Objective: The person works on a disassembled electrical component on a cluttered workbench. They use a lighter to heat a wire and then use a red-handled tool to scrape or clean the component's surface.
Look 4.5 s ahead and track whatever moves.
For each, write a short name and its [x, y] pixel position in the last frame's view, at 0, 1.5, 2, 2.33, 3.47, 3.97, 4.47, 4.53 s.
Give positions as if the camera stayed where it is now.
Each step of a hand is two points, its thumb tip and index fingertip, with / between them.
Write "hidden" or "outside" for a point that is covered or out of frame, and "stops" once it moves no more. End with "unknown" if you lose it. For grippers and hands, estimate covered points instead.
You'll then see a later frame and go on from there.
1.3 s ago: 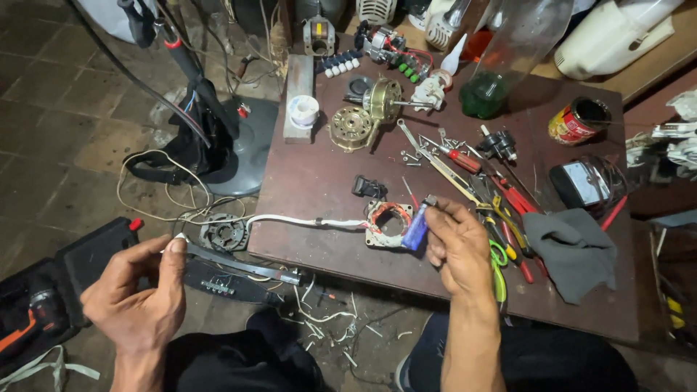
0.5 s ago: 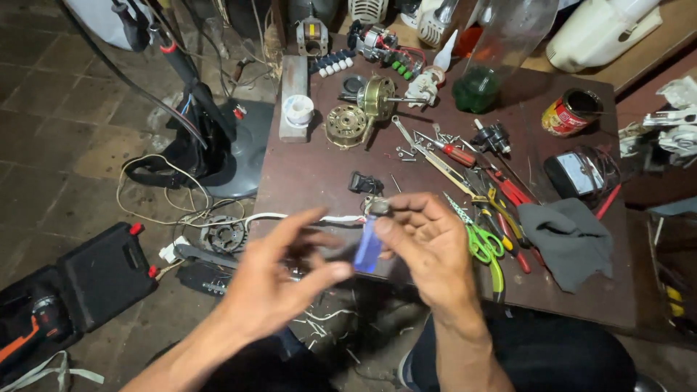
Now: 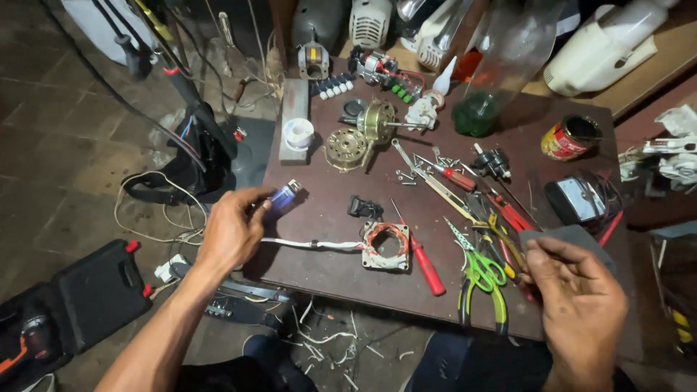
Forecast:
long grey bar with white plug end: [234, 286] [234, 286] [234, 286] [234, 286] [215, 296] [176, 278] [205, 309] [205, 309]
left hand: [267, 206]/[274, 191] [215, 204]/[218, 184] [252, 280]/[258, 281] [257, 284]/[264, 283] [231, 290]/[235, 269] [233, 309]/[243, 287] [258, 277]/[259, 269] [250, 278]/[249, 266]
right hand: [530, 252]/[536, 240] [430, 282]/[436, 283] [348, 335]/[349, 330] [326, 332]/[336, 309] [327, 315]/[327, 309] [316, 327]/[325, 306] [331, 312]/[332, 312] [333, 311]/[336, 318]

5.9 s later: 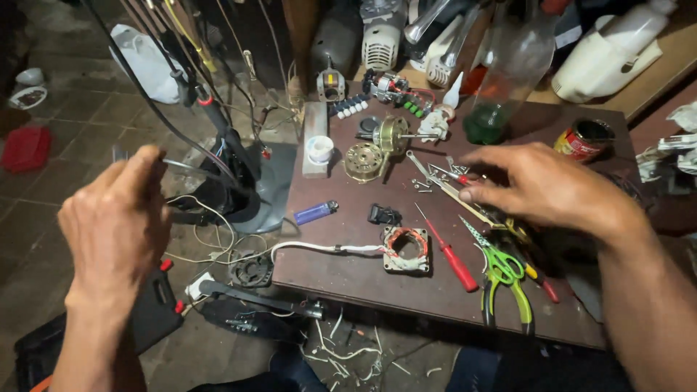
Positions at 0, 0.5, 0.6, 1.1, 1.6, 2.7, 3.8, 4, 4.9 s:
black power cord with plug: [185, 167] [197, 103] [205, 108] [261, 124] outside hidden outside outside outside
cream power socket strip: outside outside outside outside outside [265, 11] outside outside outside
left hand: [156, 172]/[158, 161] [218, 102]/[206, 90] [219, 103]/[196, 65] [244, 121]/[253, 125] [220, 7]/[229, 20] outside/[194, 31] outside outside outside
right hand: [467, 199]/[460, 162] [330, 53]/[332, 27] [299, 24]/[302, 14] outside outside [304, 14]/outside outside outside outside

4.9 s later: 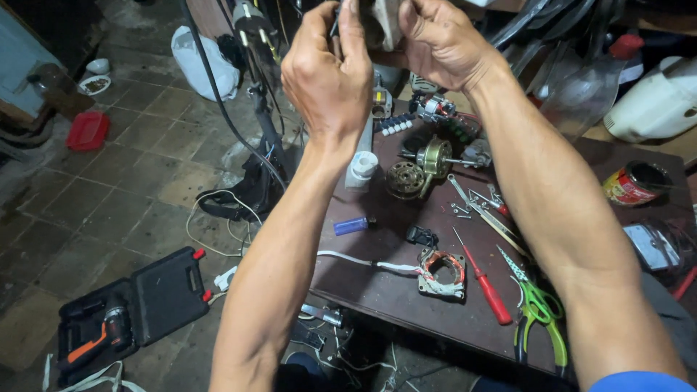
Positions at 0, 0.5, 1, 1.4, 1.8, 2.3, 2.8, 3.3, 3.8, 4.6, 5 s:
black power cord with plug: [340, 22] [315, 53] [295, 77] [282, 93] [257, 122] [252, 126] [254, 126] [256, 125] [260, 127] stops
cream power socket strip: [382, 22] [383, 37] [384, 50] hidden hidden hidden hidden hidden hidden hidden hidden
long red-handled screwdriver: [482, 280] [482, 280] [482, 280] [481, 273] [530, 222] [484, 223] [458, 236] [460, 236] [457, 247] [447, 244] [450, 237]
left hand: [347, 11]/[340, 12] [338, 1]/[319, 56] [323, 1]/[310, 33] [293, 86]/[295, 82] [268, 124]/[272, 121] [265, 127]/[268, 125] [269, 128]/[271, 125] [271, 129]/[273, 127] [276, 132]/[277, 136] stops

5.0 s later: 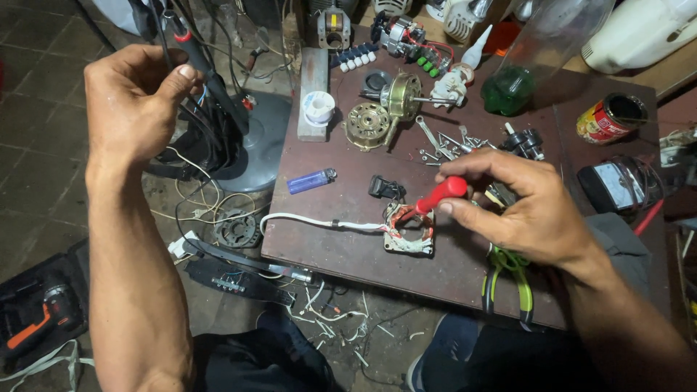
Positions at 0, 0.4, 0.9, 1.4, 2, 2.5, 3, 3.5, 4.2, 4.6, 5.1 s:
black power cord with plug: [169, 59] [174, 59] [188, 59] [189, 61] stops
long red-handled screwdriver: [425, 204] [433, 201] [457, 197] [463, 196] [460, 200] [459, 201] [459, 200] [467, 208] [453, 197] [451, 197] [453, 202]
left hand: [194, 67]/[194, 67] [200, 73]/[197, 66] [210, 78]/[206, 71] [212, 80]/[208, 67] [209, 80]/[204, 71] [211, 81]/[206, 74] [212, 81]/[209, 75] [212, 81]/[207, 76] [213, 81]/[208, 74] [214, 81]/[209, 72] [210, 82]/[202, 71]
right hand: [447, 209]/[444, 171] [459, 205]/[457, 156] [462, 209]/[465, 149] [469, 212]/[470, 152] [473, 221]/[473, 155] [473, 224]/[474, 156] [473, 225]/[470, 160] [478, 228]/[473, 161] [466, 215]/[471, 155] [468, 225]/[471, 156] [469, 231]/[469, 162]

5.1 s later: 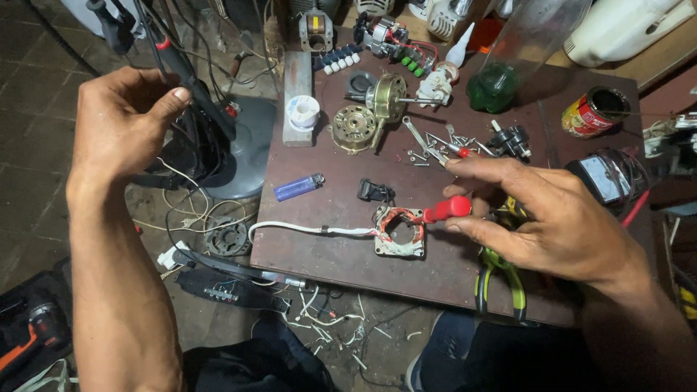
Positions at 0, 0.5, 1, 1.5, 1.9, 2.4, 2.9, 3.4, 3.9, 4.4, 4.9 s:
long red-handled screwdriver: [435, 213] [431, 221] [428, 226] [429, 229] [431, 226] [430, 227] [429, 231] [420, 230] [419, 229] [419, 227] [415, 214]
right hand: [457, 234]/[454, 166] [453, 246]/[448, 177] [448, 254]/[444, 185] [447, 257]/[440, 190] [448, 253]/[442, 190] [447, 254]/[440, 189] [449, 254]/[441, 190] [443, 249]/[436, 192] [441, 245]/[435, 189] [438, 240]/[433, 184] [432, 224]/[432, 176]

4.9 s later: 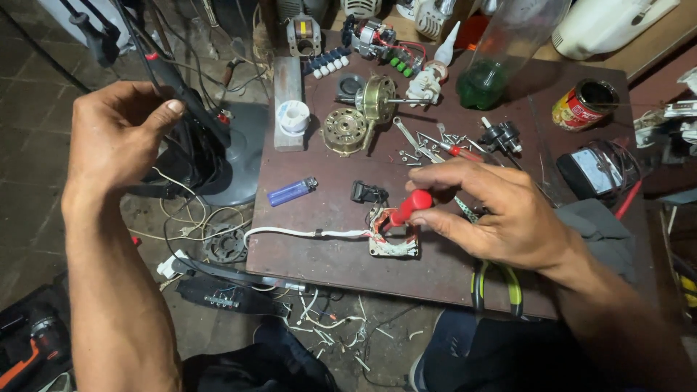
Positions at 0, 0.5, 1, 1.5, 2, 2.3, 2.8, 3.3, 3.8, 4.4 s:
long red-handled screwdriver: [402, 215] [396, 214] [399, 193] [402, 194] [391, 193] [381, 190] [383, 189] outside [390, 368] [388, 358]
small red tester screwdriver with metal cap: [462, 152] [462, 152] [463, 153] [464, 153] [482, 131] [458, 182] [421, 207] [419, 212] [416, 215] [413, 215]
left hand: [183, 104]/[177, 98] [297, 213]/[287, 128] [410, 214]/[414, 137] [412, 217]/[413, 143] [402, 217]/[405, 145] [398, 215]/[397, 139] [404, 212]/[402, 138] [407, 391]/[398, 373] [384, 377]/[382, 365] [381, 369]/[381, 359]
right hand: [420, 223]/[417, 176] [408, 225]/[410, 181] [437, 178]/[436, 143] [466, 166]/[475, 154] [483, 142]/[491, 113] [468, 191]/[474, 148] [421, 222]/[421, 186] [413, 226]/[421, 194] [407, 230]/[419, 197] [404, 234]/[418, 200]

